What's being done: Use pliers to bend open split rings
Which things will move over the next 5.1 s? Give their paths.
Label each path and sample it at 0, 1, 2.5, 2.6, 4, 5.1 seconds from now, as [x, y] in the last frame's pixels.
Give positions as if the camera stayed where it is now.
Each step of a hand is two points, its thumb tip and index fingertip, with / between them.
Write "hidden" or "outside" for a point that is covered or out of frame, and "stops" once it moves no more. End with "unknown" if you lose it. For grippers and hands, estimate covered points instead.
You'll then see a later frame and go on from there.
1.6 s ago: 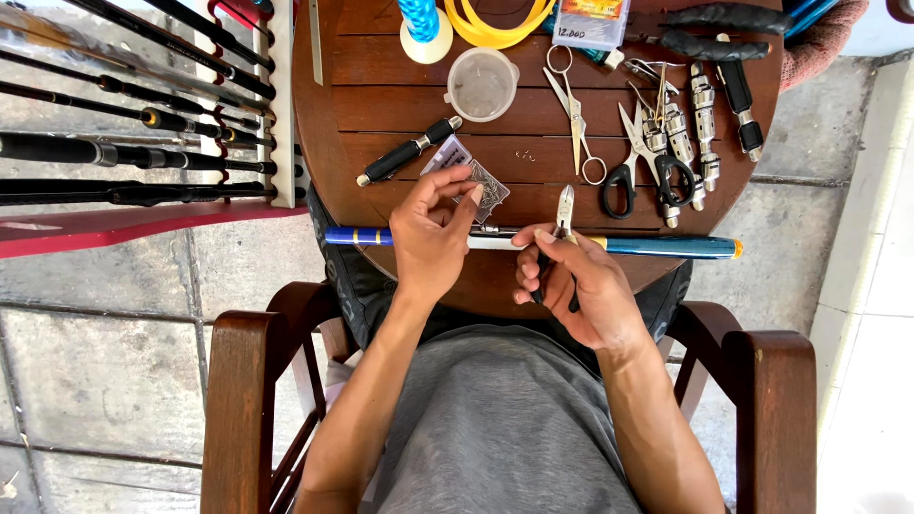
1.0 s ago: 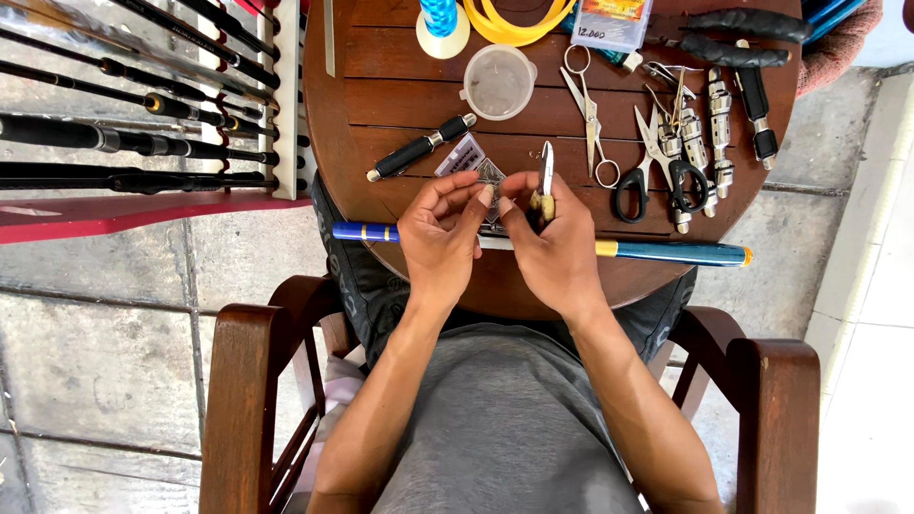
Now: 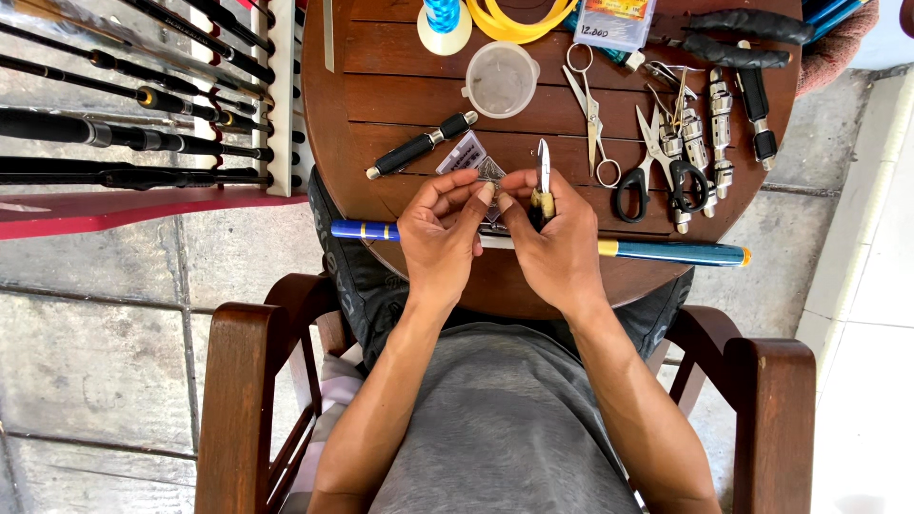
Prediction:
small black-handled cutting pliers: [543, 197] [549, 189] [561, 252] [554, 253] stops
tiny metal ring piece: [496, 188] [500, 197] [524, 214] [528, 214] [527, 219] [530, 224]
left hand: [489, 189]/[475, 174] [484, 208]/[483, 184] [513, 222]/[498, 185] [518, 224]/[501, 185] [519, 229]/[503, 187] [521, 235]/[505, 190]
right hand: [507, 202]/[502, 186] [508, 193]/[509, 180] [542, 242]/[522, 218] [537, 245]/[518, 219] [532, 252]/[515, 251] [535, 248]/[525, 267]

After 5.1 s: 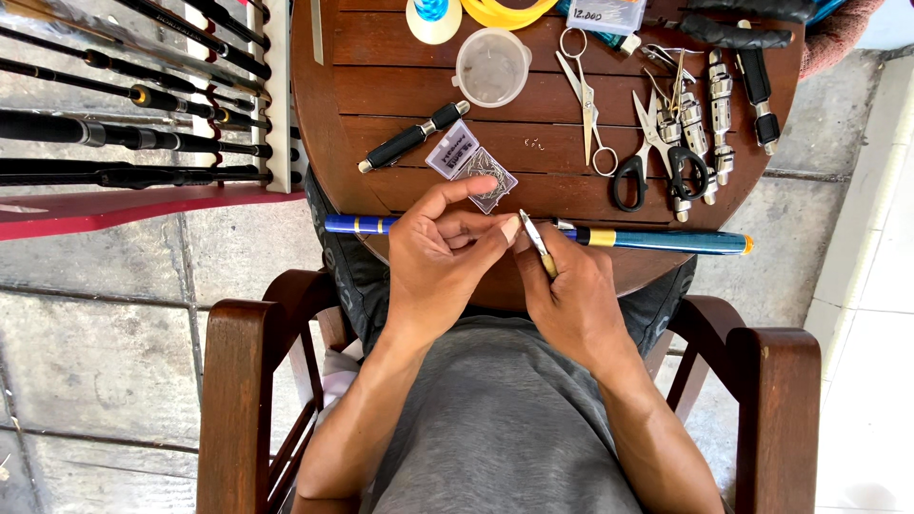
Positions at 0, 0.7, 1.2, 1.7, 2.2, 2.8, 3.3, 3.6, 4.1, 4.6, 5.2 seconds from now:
small black-handled cutting pliers: [543, 251] [544, 252] [545, 252] [522, 256] [510, 247] [506, 240] [502, 223] stops
tiny metal ring piece: [520, 216] [520, 215] [521, 215] hidden hidden hidden hidden hidden hidden [487, 174] [483, 178]
left hand: [510, 227]/[493, 181] [512, 226]/[496, 182] [513, 225]/[496, 183] [514, 218]/[509, 206] [501, 208]/[501, 203] [498, 202]/[496, 196] [494, 183]/[494, 179] [492, 183]/[489, 179] [488, 184]/[485, 175] [479, 187]/[478, 170] [477, 187]/[474, 164]
right hand: [526, 240]/[517, 260] [527, 239]/[519, 257] [524, 237]/[524, 258] [480, 257]/[491, 293] [465, 245]/[490, 282] [462, 240]/[478, 269] [474, 221]/[471, 249] [474, 217]/[472, 248] [474, 216]/[475, 241] [473, 217]/[476, 241] [476, 218]/[478, 249]

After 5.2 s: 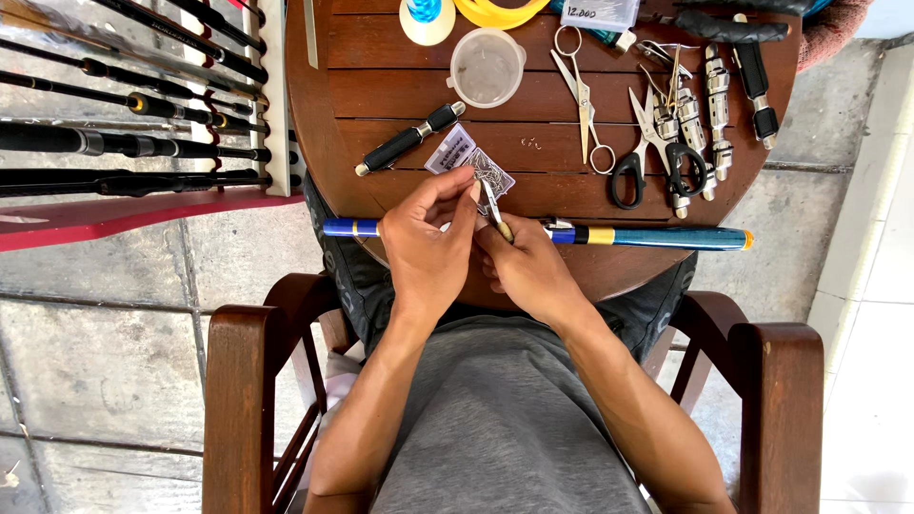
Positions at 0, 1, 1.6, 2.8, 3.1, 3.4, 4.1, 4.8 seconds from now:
small black-handled cutting pliers: [498, 220] [503, 224] [498, 221] [595, 237] stops
left hand: [474, 188]/[471, 165] [480, 191]/[468, 169] [475, 195]/[466, 172] [521, 140]/[537, 118] [521, 142]/[538, 126] [521, 141]/[539, 123] [513, 150]/[534, 126] [515, 150]/[536, 121]
right hand: [473, 218]/[477, 250] [478, 228]/[472, 252] [486, 224]/[483, 248] [582, 234]/[544, 232] [579, 232]/[541, 231] stops

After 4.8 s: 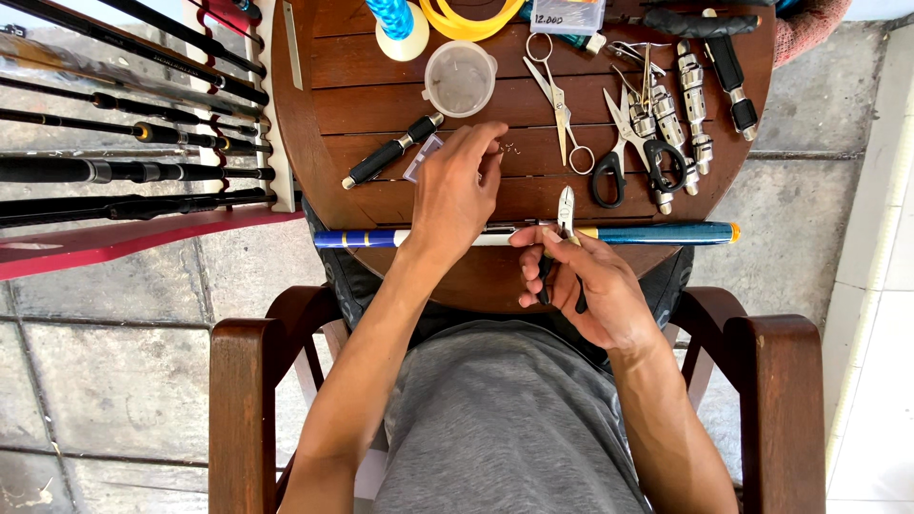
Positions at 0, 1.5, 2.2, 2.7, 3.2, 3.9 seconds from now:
small black-handled cutting pliers: [564, 237] [541, 239] [530, 211] [524, 219] [537, 211] [533, 203]
tiny metal ring piece: hidden [455, 187] [475, 204] [472, 213] [473, 219] [454, 195]
left hand: [489, 158]/[507, 128] [447, 199]/[445, 172] [461, 213]/[452, 188] [459, 223]/[454, 193] [466, 225]/[452, 193] [449, 204]/[445, 172]
right hand: [548, 233]/[516, 239] [526, 236]/[495, 243] [493, 213]/[487, 195] [476, 216]/[478, 195] [487, 221]/[489, 201] [485, 209]/[487, 190]

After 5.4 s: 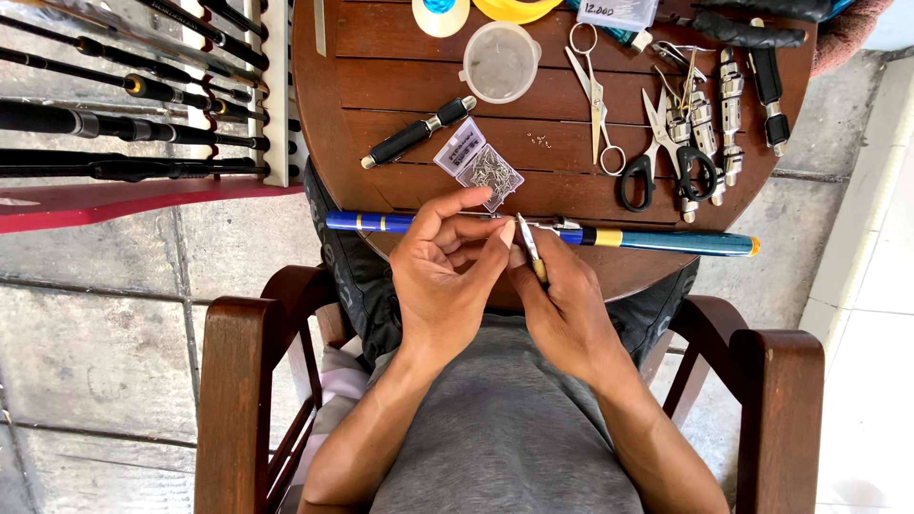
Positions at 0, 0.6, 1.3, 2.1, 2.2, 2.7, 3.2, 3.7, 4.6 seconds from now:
small black-handled cutting pliers: [534, 257] [533, 256] [536, 259] [537, 258] [532, 256] [520, 244] [515, 242] [513, 245] [501, 220]
tiny metal ring piece: [516, 217] [513, 217] [513, 219] [513, 217] hidden hidden hidden hidden [489, 165]
left hand: [507, 232]/[490, 192] [505, 230]/[487, 193] [504, 233]/[487, 194] [510, 230]/[491, 198] [506, 219]/[487, 190] [508, 204]/[508, 201] [506, 202]/[508, 201] [504, 207]/[507, 204] [482, 177]/[494, 191]
right hand: [514, 253]/[500, 240] [518, 258]/[503, 245] [526, 254]/[515, 271] [516, 250]/[512, 274] [492, 256]/[503, 289] [483, 241]/[494, 280] [476, 245]/[495, 276] [468, 250]/[494, 277] [482, 222]/[477, 240]

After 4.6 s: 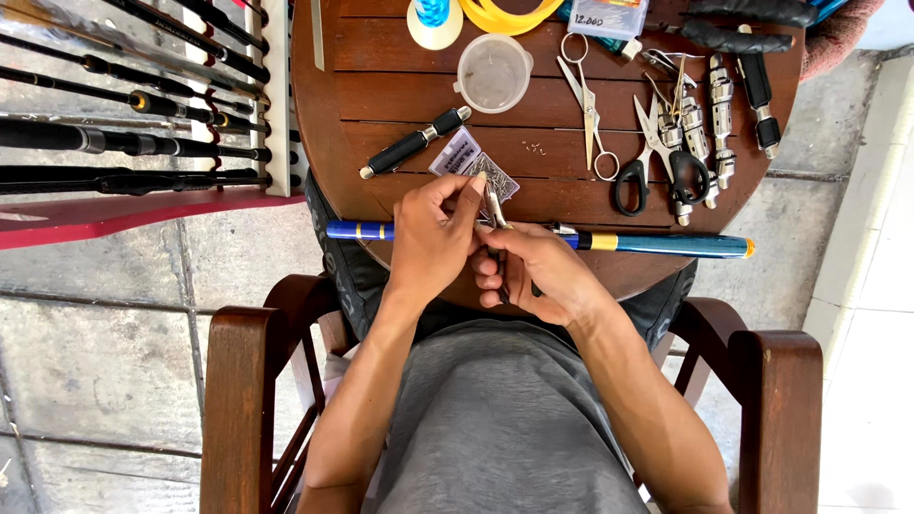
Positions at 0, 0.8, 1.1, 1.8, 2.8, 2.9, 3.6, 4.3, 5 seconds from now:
small black-handled cutting pliers: [498, 226] [592, 242] [593, 238] [587, 238] [592, 239] [590, 239] [574, 238] [547, 199] [556, 212]
tiny metal ring piece: hidden hidden hidden hidden hidden hidden [495, 186] [497, 197] [501, 204]
left hand: [479, 185]/[491, 198] [529, 157]/[532, 155] [520, 158]/[520, 151] [526, 158]/[522, 139] [488, 192]/[495, 165] [491, 196]/[493, 165] [488, 201]/[489, 172] [491, 209]/[482, 181] [492, 214]/[480, 185]
right hand: [480, 229]/[475, 246] [579, 252]/[538, 242] [580, 247]/[541, 238] [572, 245]/[538, 239] [577, 243]/[543, 238] [573, 244]/[540, 238] [556, 244]/[527, 240] [503, 199]/[504, 181] [529, 204]/[510, 196]

